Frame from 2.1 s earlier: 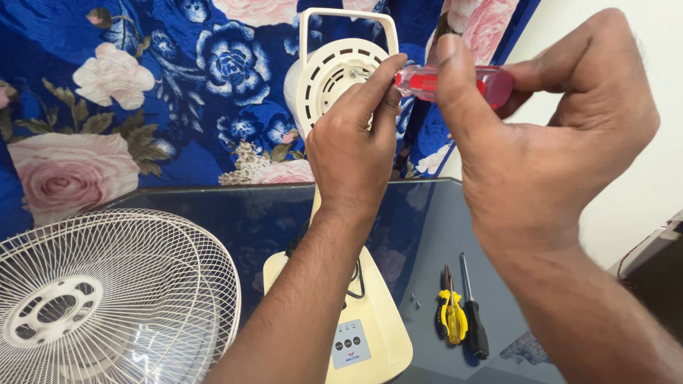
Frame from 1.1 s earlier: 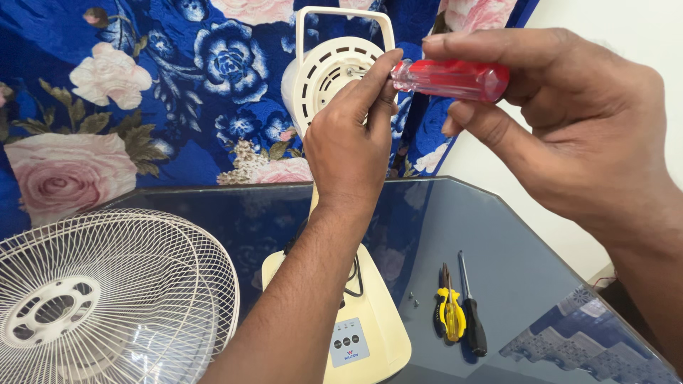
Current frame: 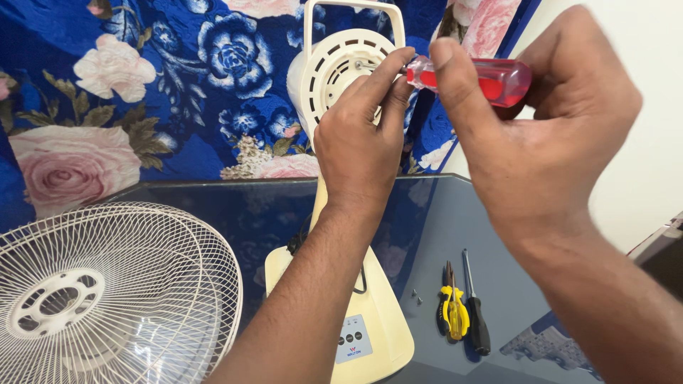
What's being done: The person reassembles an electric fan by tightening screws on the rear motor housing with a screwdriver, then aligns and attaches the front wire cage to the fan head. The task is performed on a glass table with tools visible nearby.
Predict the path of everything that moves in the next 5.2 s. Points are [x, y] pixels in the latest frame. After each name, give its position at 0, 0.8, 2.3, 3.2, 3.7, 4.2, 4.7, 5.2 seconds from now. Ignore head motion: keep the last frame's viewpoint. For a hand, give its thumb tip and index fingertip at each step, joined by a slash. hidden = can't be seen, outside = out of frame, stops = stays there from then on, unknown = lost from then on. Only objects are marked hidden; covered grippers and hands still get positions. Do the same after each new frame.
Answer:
red-handled screwdriver: [454, 78] [457, 84] [459, 90] [459, 95] [454, 82] [461, 83] [458, 85] [465, 91]
right hand: [456, 71]/[499, 100] [467, 123]/[488, 16] [480, 88]/[519, 107] [482, 127]/[479, 76] [449, 109]/[519, 67] [461, 68]/[487, 84] [431, 103]/[481, 44] [492, 122]/[494, 71]

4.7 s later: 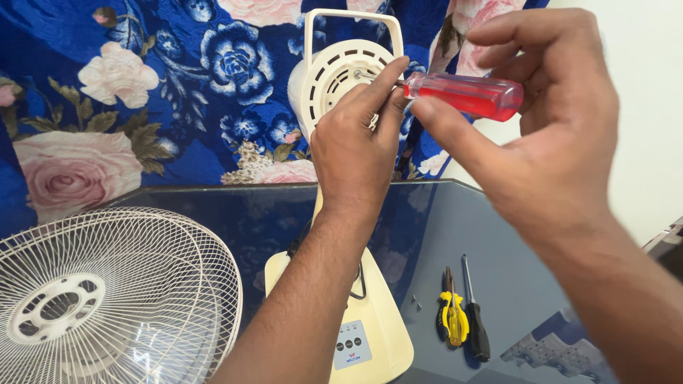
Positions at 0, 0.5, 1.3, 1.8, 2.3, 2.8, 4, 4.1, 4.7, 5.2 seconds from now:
red-handled screwdriver: [450, 93] [457, 98] [452, 91] [454, 99] [458, 106] [470, 110] [463, 116] [461, 114] [455, 112] [452, 108]
left hand: [404, 92]/[405, 54] [409, 94]/[409, 57] [405, 91]/[403, 54] [407, 97]/[408, 62] [412, 102]/[412, 65] [414, 105]/[417, 62] [416, 106]/[417, 65] [412, 103]/[415, 64] [405, 105]/[409, 62] [405, 106]/[407, 66]
right hand: [425, 110]/[472, 54] [484, 129]/[485, 80] [443, 110]/[517, 90] [451, 86]/[496, 144] [468, 160]/[486, 72] [474, 160]/[502, 115] [500, 151]/[475, 106] [499, 140]/[472, 103] [454, 150]/[520, 111] [456, 97]/[503, 175]

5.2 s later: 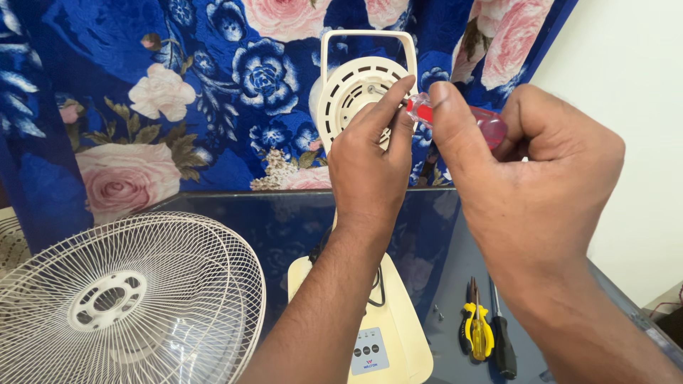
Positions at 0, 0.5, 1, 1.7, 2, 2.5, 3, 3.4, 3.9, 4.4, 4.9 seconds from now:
red-handled screwdriver: [444, 116] [442, 121] [442, 115] [445, 110] [435, 116] [436, 117] [435, 122] [429, 124] [433, 115] stops
right hand: [447, 105]/[495, 180] [495, 152]/[461, 131] [476, 149]/[473, 121] [456, 113]/[511, 130] [453, 90]/[493, 176] [440, 106]/[499, 136] [478, 157]/[460, 131] [450, 165]/[460, 118] [430, 123]/[491, 129] [424, 118]/[504, 105] [472, 157]/[455, 112]

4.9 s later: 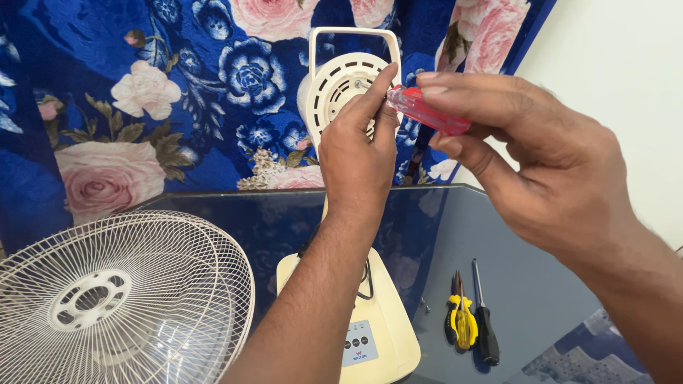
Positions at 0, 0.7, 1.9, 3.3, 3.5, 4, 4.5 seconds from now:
red-handled screwdriver: [420, 108] [418, 103] [422, 100] [437, 93] [437, 92] [424, 95] [540, 133]
left hand: [394, 107]/[393, 61] [391, 99]/[389, 76] [394, 97]/[396, 72] [396, 103]/[399, 62] [396, 103]/[398, 63] [385, 109]/[387, 61] [399, 135]/[379, 96]
right hand: [456, 145]/[439, 100] [426, 140]/[452, 90] [423, 148]/[422, 72] [446, 104]/[457, 78] [444, 101]/[460, 80] [438, 112]/[446, 72] [578, 146]/[594, 124]

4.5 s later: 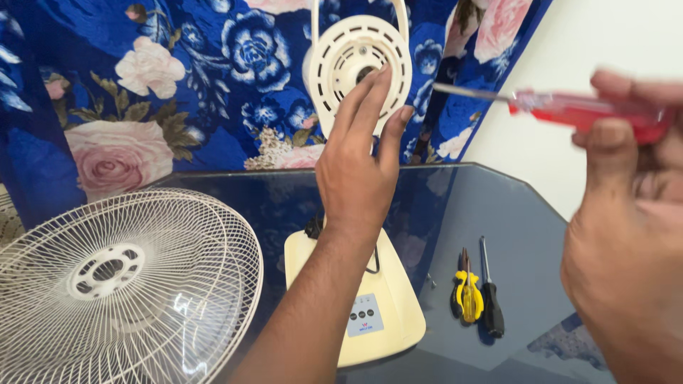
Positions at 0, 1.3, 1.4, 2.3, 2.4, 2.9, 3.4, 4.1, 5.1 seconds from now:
red-handled screwdriver: [560, 108] [442, 315] [440, 319] [454, 326] stops
small metal screw: [434, 284] hidden hidden hidden hidden [452, 223] [431, 203] [409, 146] [385, 82]
left hand: [406, 114]/[385, 71] [427, 277]/[421, 277] [429, 276]/[420, 277] [415, 289]/[414, 285] [416, 279]/[416, 280] [428, 223]/[427, 224] [404, 194]/[401, 196] [352, 157]/[325, 154] [369, 133]/[314, 116]
right hand: [603, 120]/[623, 95] [447, 336]/[444, 342] [443, 341]/[445, 349] [459, 324]/[464, 333] [459, 316]/[462, 321] [439, 238]/[436, 223] [419, 209]/[417, 196] [399, 148]/[402, 140] [389, 94]/[391, 86]

